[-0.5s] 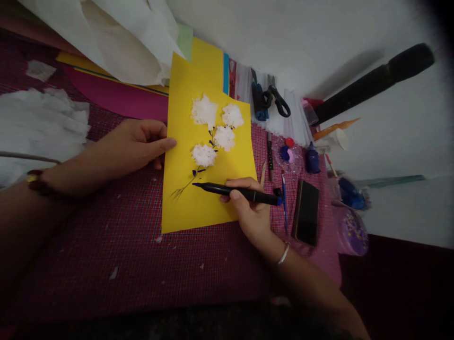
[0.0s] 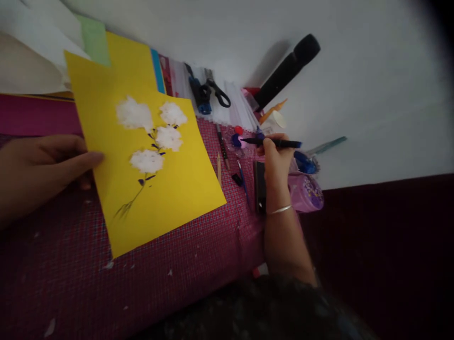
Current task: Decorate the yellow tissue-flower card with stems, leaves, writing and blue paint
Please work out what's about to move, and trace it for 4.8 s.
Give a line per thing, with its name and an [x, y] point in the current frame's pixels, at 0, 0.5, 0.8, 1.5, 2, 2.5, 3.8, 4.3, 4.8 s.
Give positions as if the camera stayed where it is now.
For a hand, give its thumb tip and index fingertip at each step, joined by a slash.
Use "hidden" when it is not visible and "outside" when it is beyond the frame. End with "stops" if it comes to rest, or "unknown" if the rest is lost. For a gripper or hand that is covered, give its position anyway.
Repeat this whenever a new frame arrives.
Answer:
yellow card with tissue flowers: [145, 155] [142, 153] [135, 140] [134, 152] [134, 152] [135, 152] [134, 152] hidden hidden
black marker with blue end: [271, 143] [258, 146] [235, 156] [193, 185] [189, 187] [190, 191] [190, 196] [267, 146] [268, 146]
right hand: [265, 135]/[266, 139] [254, 142]/[256, 143] [233, 154]/[230, 149] [178, 185]/[179, 182] [173, 186]/[176, 184] [179, 192]/[175, 186] [172, 198]/[173, 194] [264, 136]/[262, 142] [260, 139]/[259, 141]

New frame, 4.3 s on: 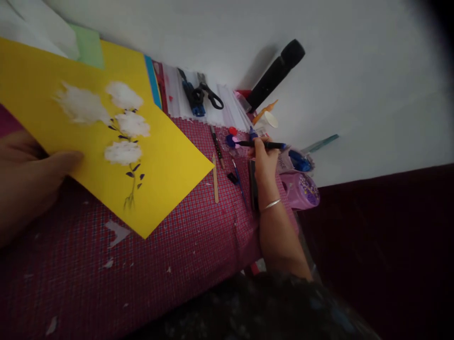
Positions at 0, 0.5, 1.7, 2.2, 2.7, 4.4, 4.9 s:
black marker with blue end: [260, 144] [261, 144] [193, 184] [191, 185] [186, 187] [258, 142] [257, 142]
right hand: [257, 135]/[256, 141] [253, 138]/[253, 140] [186, 181]/[185, 182] [178, 183]/[182, 183] [171, 188]/[174, 185] [253, 135]/[256, 141] [251, 135]/[252, 140]

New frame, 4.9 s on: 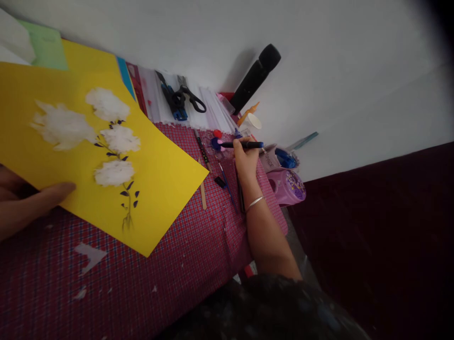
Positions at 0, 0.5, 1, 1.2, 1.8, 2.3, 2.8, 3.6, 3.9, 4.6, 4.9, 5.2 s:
yellow card with tissue flowers: hidden hidden [122, 160] [122, 160] [122, 160] [123, 160] [119, 160] [108, 138] outside outside outside [37, 191]
black marker with blue end: [242, 144] [217, 157] [168, 194] [166, 195] [171, 190] [167, 192] [175, 184] [226, 154] [246, 168] [224, 172] [222, 172] [221, 169]
right hand: [235, 138]/[237, 143] [219, 145]/[216, 155] [155, 194]/[154, 195] [155, 195]/[153, 195] [161, 187]/[160, 189] [153, 191]/[154, 191] [168, 177]/[167, 182] [228, 147]/[220, 149] [256, 161]/[245, 161] [225, 164]/[221, 166] [221, 165]/[216, 167] [222, 162]/[219, 164]

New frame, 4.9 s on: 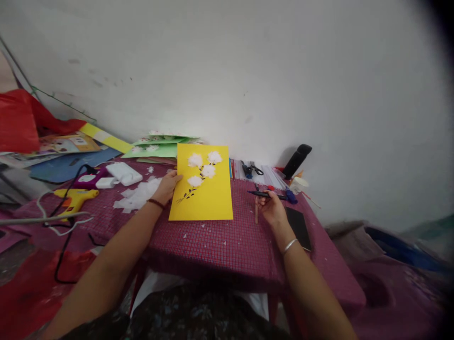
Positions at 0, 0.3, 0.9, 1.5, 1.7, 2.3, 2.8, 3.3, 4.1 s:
yellow card with tissue flowers: [202, 181] [205, 189] [206, 209] stops
black marker with blue end: [269, 195] [269, 194] [270, 194] [263, 198] [278, 194] [298, 194] [300, 192] [300, 192] [285, 193]
black marker cap: [270, 212] [270, 212] [270, 212] [270, 212] [270, 212] [270, 212] [265, 197] [260, 182] [265, 190]
left hand: [184, 169]/[186, 170] [190, 176]/[191, 177] [198, 184]/[198, 185] [198, 184]/[198, 186] [198, 185]/[198, 186] [209, 180]/[207, 177] [281, 221]/[280, 215] [263, 177]/[262, 178] [264, 187]/[264, 186]
right hand: [268, 191]/[265, 192] [269, 191]/[267, 191] [272, 189]/[268, 190] [260, 191]/[260, 194] [271, 192]/[273, 187] [303, 187]/[293, 190] [307, 185]/[296, 188] [308, 187]/[296, 187] [289, 185]/[279, 189]

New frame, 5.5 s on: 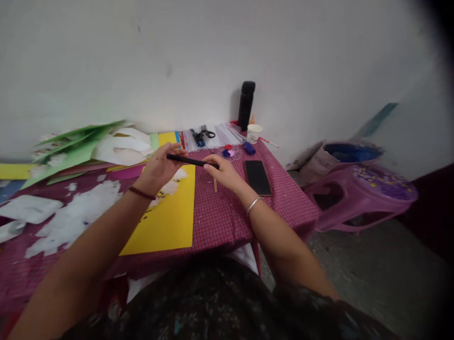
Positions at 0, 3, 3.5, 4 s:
yellow card with tissue flowers: [165, 206] [171, 194] stops
black marker with blue end: [194, 161] [212, 160] stops
black marker cap: [172, 157] [203, 154] stops
left hand: [174, 143]/[178, 147] [150, 168]/[158, 166] unknown
right hand: [203, 166]/[201, 165] [220, 174]/[217, 167] [214, 172]/[216, 172] [210, 179]/[202, 171]

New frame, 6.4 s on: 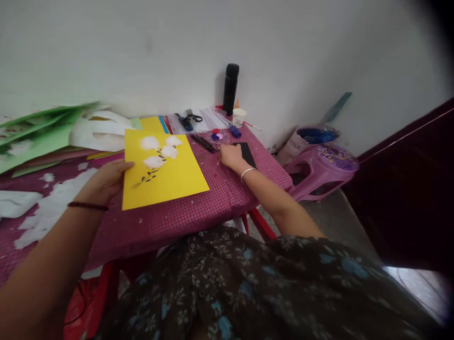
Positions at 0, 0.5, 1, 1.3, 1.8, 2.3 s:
yellow card with tissue flowers: [160, 167] [172, 168] [177, 170] [180, 171] [174, 167] [175, 170]
thin wooden stick: [219, 160] [221, 160] [223, 154] [223, 146] [202, 146] [211, 145]
left hand: [141, 162]/[147, 162] [151, 163]/[151, 163] unknown
right hand: [224, 152]/[222, 152] [224, 155]/[225, 155] [222, 157]/[226, 151] [220, 146]/[219, 144] [202, 138]/[192, 149] [206, 137]/[199, 149]

